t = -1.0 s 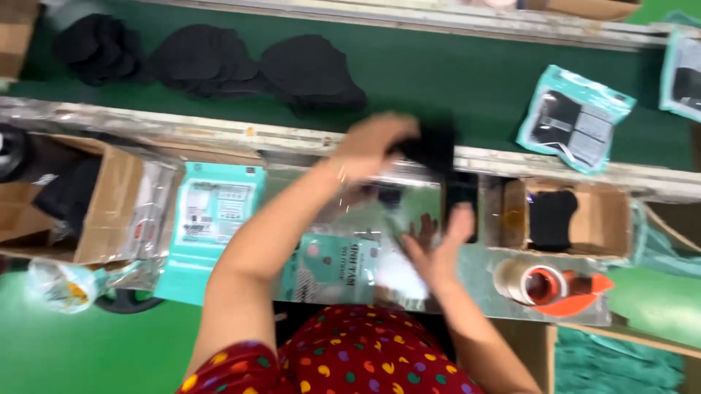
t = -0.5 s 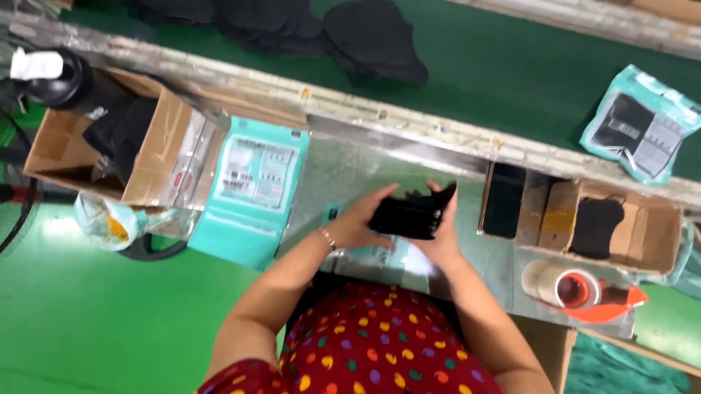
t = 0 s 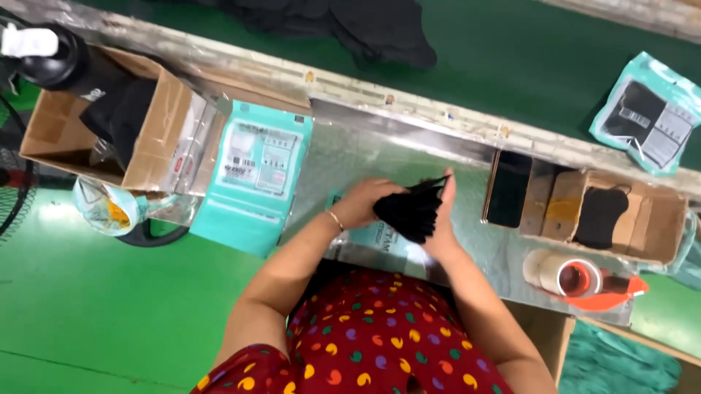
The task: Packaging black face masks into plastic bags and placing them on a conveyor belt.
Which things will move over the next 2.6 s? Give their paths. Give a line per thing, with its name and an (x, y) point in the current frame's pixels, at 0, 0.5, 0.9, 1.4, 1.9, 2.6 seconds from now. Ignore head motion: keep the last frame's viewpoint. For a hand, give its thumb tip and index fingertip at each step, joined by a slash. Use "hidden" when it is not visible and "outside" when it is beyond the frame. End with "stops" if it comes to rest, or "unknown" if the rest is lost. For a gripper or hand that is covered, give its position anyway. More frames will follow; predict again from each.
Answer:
stack of black face masks: (412, 210) (413, 183) (389, 213) (407, 207) (405, 212) (427, 200)
teal plastic mask bag: (259, 162) (259, 162) (259, 162) (262, 175) (266, 173) (347, 183)
left hand: (392, 220)/(404, 183) (397, 206)/(390, 156) (362, 207)/(379, 183) (277, 137)/(270, 129) (273, 136)/(267, 131) (377, 213)/(391, 207)
right hand: (401, 217)/(449, 176) (407, 212)/(457, 168) (393, 218)/(398, 189) (401, 213)/(402, 191) (404, 212)/(403, 189) (409, 206)/(414, 187)

